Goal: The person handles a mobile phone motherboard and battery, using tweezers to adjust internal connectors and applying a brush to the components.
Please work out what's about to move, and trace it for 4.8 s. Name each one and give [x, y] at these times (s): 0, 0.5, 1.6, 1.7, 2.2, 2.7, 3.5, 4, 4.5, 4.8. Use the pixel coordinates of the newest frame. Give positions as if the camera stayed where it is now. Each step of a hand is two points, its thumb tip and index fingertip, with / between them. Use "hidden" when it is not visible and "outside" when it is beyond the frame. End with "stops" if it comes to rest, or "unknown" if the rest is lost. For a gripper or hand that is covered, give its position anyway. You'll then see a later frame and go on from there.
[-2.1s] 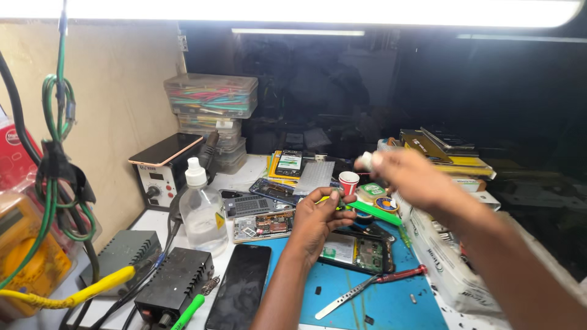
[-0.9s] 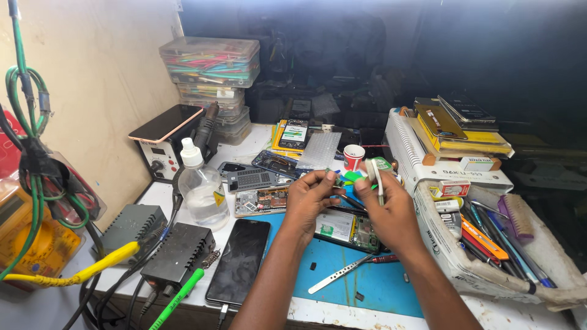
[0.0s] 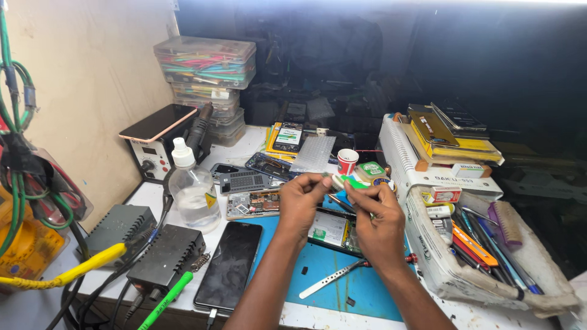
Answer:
small phone circuit board: [331, 186] [335, 187] [344, 189] [336, 180] [339, 183] [345, 189] [339, 181] [337, 179] stops

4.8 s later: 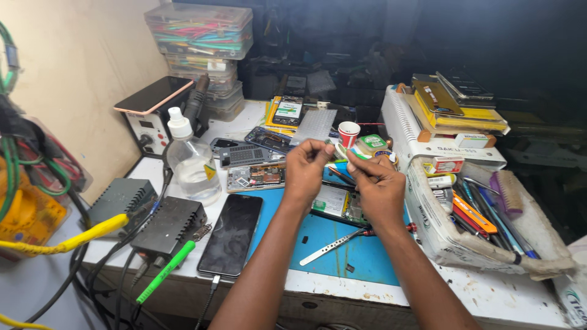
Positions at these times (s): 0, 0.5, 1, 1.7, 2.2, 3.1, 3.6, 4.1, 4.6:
white and green toothbrush: [351, 161] [353, 161] [377, 148] [343, 165] [349, 163] [341, 164] [340, 164] [345, 161] [345, 160]
small phone circuit board: [332, 148] [336, 149] [328, 152] [316, 146] [338, 160] [314, 141] [310, 143] [319, 148] [328, 154]
left hand: [334, 146]/[333, 150] [338, 147]/[338, 152] [328, 148]/[331, 148] [314, 142]/[317, 145] [332, 154]/[334, 159] [322, 145]/[324, 146] [317, 145]/[319, 150] [326, 144]/[328, 148] [328, 149]/[328, 154]
right hand: [350, 166]/[353, 149] [354, 166]/[356, 150] [376, 156]/[375, 144] [345, 175]/[342, 157] [349, 175]/[345, 158] [343, 174]/[341, 158] [341, 175]/[340, 156] [345, 172]/[345, 153] [346, 169]/[345, 151]

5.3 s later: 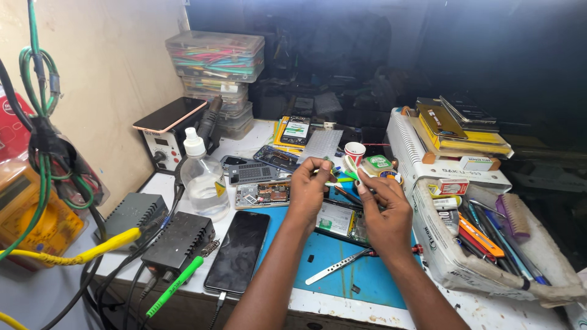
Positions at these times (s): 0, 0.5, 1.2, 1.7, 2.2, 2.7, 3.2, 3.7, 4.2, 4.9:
white and green toothbrush: [360, 179] [354, 180] [377, 178] [372, 183] [386, 172] [385, 178] [396, 176] [394, 175] [358, 179] [348, 179]
small phone circuit board: [329, 165] [336, 172] [329, 170] [339, 171] [342, 176] [358, 189] [366, 182] [369, 182] [339, 174] [327, 174]
left hand: [332, 164]/[335, 170] [340, 170]/[341, 174] [326, 160]/[333, 165] [339, 167]/[345, 161] [343, 170]/[351, 166] [359, 185]/[362, 183] [358, 184]/[361, 177] [366, 185]/[368, 174] [333, 175]/[336, 168] [324, 176]/[326, 169]
right hand: [359, 189]/[360, 172] [355, 190]/[353, 172] [377, 184]/[375, 169] [367, 188]/[362, 175] [387, 180]/[387, 163] [369, 186]/[367, 180] [377, 183]/[378, 180] [377, 182]/[377, 175] [358, 194]/[352, 179] [358, 197]/[350, 174]

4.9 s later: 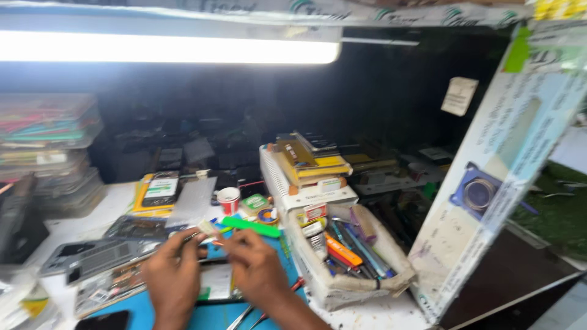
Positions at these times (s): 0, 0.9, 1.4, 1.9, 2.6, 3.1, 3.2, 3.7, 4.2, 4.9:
white and green toothbrush: [220, 238] [176, 269] [176, 267] [178, 266] [158, 281] [171, 271] [165, 278] [173, 271] [209, 242] [180, 282]
small phone circuit board: [202, 237] [216, 234] [217, 232] [216, 233] [207, 239] [214, 233] [204, 237] [211, 232] [206, 233] [196, 227]
perforated silver tweezers: [241, 318] [241, 318] [241, 318] [241, 318] [241, 318] [241, 318] [241, 318] [241, 318] [241, 318] outside
left hand: [198, 241]/[200, 232] [214, 235]/[216, 227] [213, 234]/[216, 227] [211, 236]/[214, 226] [210, 235]/[211, 227] [207, 234]/[211, 226] [204, 235]/[209, 225] [207, 234]/[210, 225] [211, 233]/[214, 224] [201, 225]/[202, 214]
right hand: [236, 253]/[220, 233] [235, 254]/[221, 232] [234, 251]/[224, 231] [236, 249]/[226, 227] [230, 256]/[217, 233] [231, 254]/[219, 231] [231, 253]/[219, 231] [232, 253]/[221, 230] [262, 231]/[250, 214] [250, 322]/[234, 320]

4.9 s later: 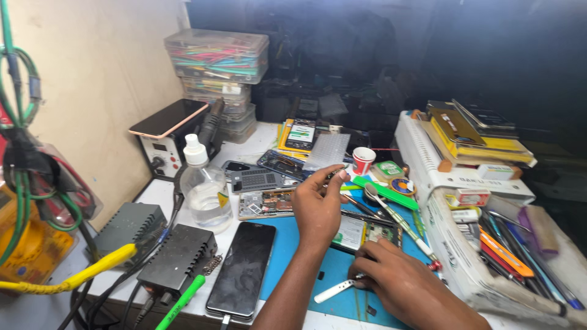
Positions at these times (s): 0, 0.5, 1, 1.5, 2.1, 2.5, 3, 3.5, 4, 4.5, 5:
small phone circuit board: [336, 175] [345, 182] [349, 181] [352, 184] [355, 182] stops
perforated silver tweezers: [344, 286] [413, 165] [411, 179] [409, 178] [415, 179] [418, 180] [418, 182] [412, 185] [418, 181] [400, 188] [419, 186]
left hand: [342, 174]/[342, 165] [351, 182]/[353, 173] [354, 180]/[361, 174] [354, 183]/[361, 176] [351, 182]/[361, 173] [353, 182]/[361, 174] stops
right hand: [369, 282]/[354, 273] [391, 163]/[408, 154] [386, 177]/[400, 170] [386, 176]/[400, 170] [387, 178]/[402, 172] [391, 178]/[405, 170] [388, 180]/[402, 173] [384, 184]/[398, 176] [390, 180]/[403, 174] [382, 187]/[394, 178] [392, 182]/[404, 175]

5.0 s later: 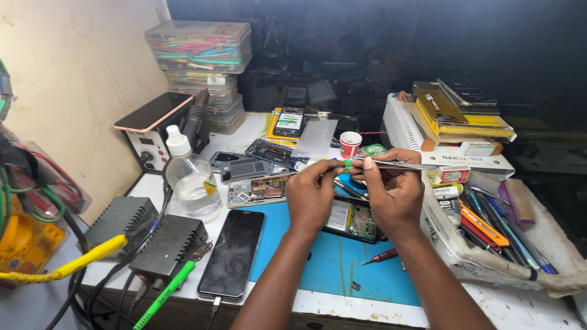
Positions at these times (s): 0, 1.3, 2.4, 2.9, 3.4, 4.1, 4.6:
small phone circuit board: [338, 168] [388, 158] [348, 163] [372, 157] [378, 153] [374, 150] [356, 160]
perforated silver tweezers: [393, 164] [425, 147] hidden hidden hidden hidden hidden
opened phone with exposed motherboard and battery: [344, 218] [344, 218] [344, 218] [343, 214] [343, 215] [308, 177] [308, 166]
left hand: [334, 169]/[340, 161] [354, 206]/[369, 193] [341, 169]/[338, 169] [350, 210]/[341, 177] [342, 251]/[343, 201] [311, 153]/[305, 158] [308, 169]/[291, 151]
right hand: [369, 163]/[380, 155] [406, 149]/[415, 135] [361, 170]/[362, 163] [372, 164]/[370, 154] [381, 158]/[381, 145] [387, 152]/[377, 145] [368, 160]/[357, 154]

